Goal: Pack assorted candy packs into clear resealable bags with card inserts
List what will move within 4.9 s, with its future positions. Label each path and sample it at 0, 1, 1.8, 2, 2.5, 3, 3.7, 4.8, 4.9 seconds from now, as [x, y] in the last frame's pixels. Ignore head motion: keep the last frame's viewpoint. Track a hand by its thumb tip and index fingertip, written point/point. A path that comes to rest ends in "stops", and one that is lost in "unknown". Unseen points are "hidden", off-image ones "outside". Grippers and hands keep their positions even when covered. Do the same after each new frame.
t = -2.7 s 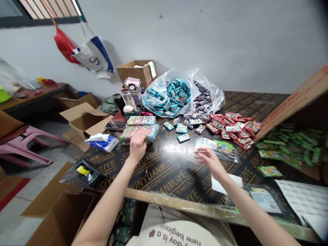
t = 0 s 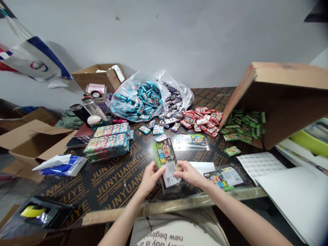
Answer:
clear candy bag with card insert: [167, 163] [169, 180] [169, 183] [168, 182] [140, 174] [136, 173] [132, 175] [152, 169] [151, 175]
blue candy pack: [145, 129] [145, 129] [145, 129] [145, 129] [145, 129] [143, 131] [161, 165] hidden hidden
left hand: [163, 165]/[164, 163] [165, 165]/[165, 162] [165, 171]/[168, 169] [164, 172]/[166, 172] [121, 179]/[116, 177] [118, 191]/[116, 186] [157, 159]/[153, 150] [164, 176]/[159, 151] [164, 180]/[162, 155]
right hand: [172, 177]/[168, 169] [174, 161]/[173, 158] [176, 166]/[173, 166] [179, 178]/[176, 161] [157, 151]/[156, 144] [146, 136]/[137, 128] [164, 174]/[158, 154] [174, 150]/[174, 137] [173, 138]/[176, 125]

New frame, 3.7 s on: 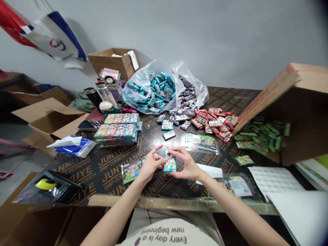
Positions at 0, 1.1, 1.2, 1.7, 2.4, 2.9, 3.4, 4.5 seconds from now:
clear candy bag with card insert: [139, 168] [160, 166] [157, 172] [153, 164] [170, 158] [168, 166] [164, 169] [176, 166]
purple candy pack: [186, 125] [186, 125] [184, 126] [175, 144] [180, 157] hidden hidden hidden
red candy pack: hidden hidden hidden hidden hidden [216, 126] [191, 145] [192, 163]
left hand: [168, 158]/[163, 146] [170, 175]/[169, 148] [170, 179]/[171, 153] [166, 167]/[159, 145] [177, 167]/[172, 140] [176, 173]/[176, 149] [188, 151]/[185, 146] [176, 175]/[173, 148]
right hand: [173, 174]/[169, 152] [185, 151]/[187, 137] [184, 137]/[189, 125] [178, 152]/[181, 130] [186, 170]/[187, 145] [206, 127]/[215, 117] [188, 150]/[191, 141] [191, 178]/[196, 150]

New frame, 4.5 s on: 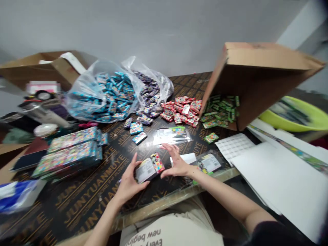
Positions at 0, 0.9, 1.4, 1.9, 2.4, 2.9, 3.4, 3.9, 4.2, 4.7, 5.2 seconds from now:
clear candy bag with card insert: [142, 172] [131, 190] [138, 182] [149, 179] [151, 186] [154, 187] [154, 184] [141, 175] stops
white sticker label sheet: [186, 160] [186, 160] [186, 160] [186, 160] [186, 160] [186, 160] [186, 160] [171, 158] [164, 156] [164, 154] [167, 160]
green candy pack: hidden [157, 176] [162, 166] hidden hidden hidden hidden hidden hidden hidden hidden
left hand: [147, 180]/[137, 155] [157, 172]/[157, 177] [147, 190]/[142, 162] [147, 168]/[141, 157] [140, 164]/[143, 163] [146, 166]/[146, 163] [142, 169]/[148, 165] [160, 157]/[165, 156] [161, 160]/[162, 156] [158, 162]/[147, 143] [159, 161]/[158, 159]
right hand: [160, 178]/[160, 148] [168, 171]/[162, 159] [165, 177]/[161, 157] [160, 147]/[163, 141] [157, 156]/[159, 148] [156, 162]/[155, 159] [168, 162]/[166, 151] [185, 160]/[184, 162] [179, 166]/[182, 147] [177, 157]/[174, 150] [177, 158]/[177, 158]

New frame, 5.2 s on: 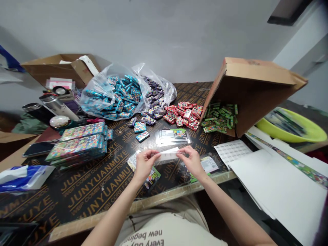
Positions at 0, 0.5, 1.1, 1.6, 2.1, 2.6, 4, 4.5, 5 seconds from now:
clear candy bag with card insert: [144, 170] [144, 170] [144, 170] [144, 170] [144, 170] [144, 170] [151, 175] [148, 180] [147, 182]
clear bag with card insert: [201, 167] [201, 167] [236, 149] [196, 166] [202, 168] stops
white sticker label sheet: [168, 155] [178, 170] [185, 162] [185, 160] [182, 164] stops
left hand: [161, 155]/[160, 154] [167, 161]/[164, 162] [179, 158]/[176, 158] [179, 158]/[178, 153] [179, 159]/[178, 153] [180, 159]/[179, 153] [147, 157]/[149, 150] [145, 162]/[147, 161] [151, 163]/[148, 162]
right hand: [177, 153]/[177, 154] [185, 154]/[184, 154] [217, 143]/[216, 144] [191, 155]/[189, 147] [184, 155]/[181, 154] [181, 157]/[176, 149] [174, 144]/[179, 130] [148, 156]/[149, 134] [148, 160]/[150, 136]

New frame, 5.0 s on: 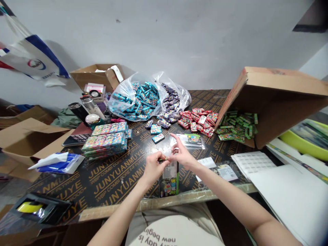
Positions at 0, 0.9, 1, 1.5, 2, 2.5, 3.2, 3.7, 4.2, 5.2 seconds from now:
clear candy bag with card insert: [169, 177] [166, 169] [162, 170] [162, 176] [162, 177] [160, 178] [104, 165] stops
clear candy bag with card insert: [190, 140] [190, 140] [190, 140] [190, 140] [190, 140] [190, 140] [190, 140] [185, 139] [165, 162] [162, 173]
left hand: [170, 161]/[168, 161] [165, 164]/[163, 150] [161, 164]/[161, 151] [162, 164]/[165, 161] [161, 165]/[160, 165] [163, 165]/[160, 165] [122, 172]/[120, 160] [151, 154]/[157, 157] [162, 158]/[171, 157] [164, 164]/[168, 159]
right hand: [168, 158]/[170, 136] [168, 161]/[166, 138] [171, 154]/[171, 138] [171, 161]/[168, 153] [162, 158]/[165, 160] [160, 162]/[164, 159] [179, 151]/[177, 133] [185, 147]/[179, 145] [179, 162]/[168, 153] [169, 163]/[169, 143]

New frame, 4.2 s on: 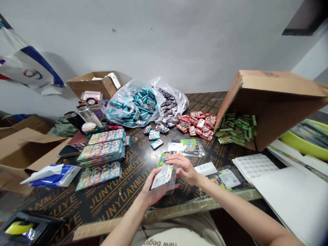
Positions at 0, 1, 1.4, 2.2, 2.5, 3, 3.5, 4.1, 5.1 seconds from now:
clear candy bag with card insert: [164, 173] [160, 185] [163, 183] [168, 184] [167, 184] [166, 189] [157, 179] [140, 180] [146, 179]
blue candy pack: [157, 144] [157, 144] [157, 144] [157, 144] [157, 144] [157, 144] [157, 144] [152, 165] [169, 176]
left hand: [160, 167]/[171, 166] [163, 175]/[167, 168] [160, 174]/[158, 185] [159, 165]/[163, 167] [162, 167]/[165, 162] [163, 174]/[162, 174] [143, 164]/[143, 163] [147, 163]/[150, 161] [158, 188]/[156, 159]
right hand: [179, 172]/[166, 162] [168, 173]/[167, 151] [164, 165]/[164, 164] [174, 160]/[172, 160] [173, 164]/[172, 160] [169, 172]/[167, 172] [165, 148]/[167, 140] [152, 172]/[155, 146] [172, 187]/[165, 165]

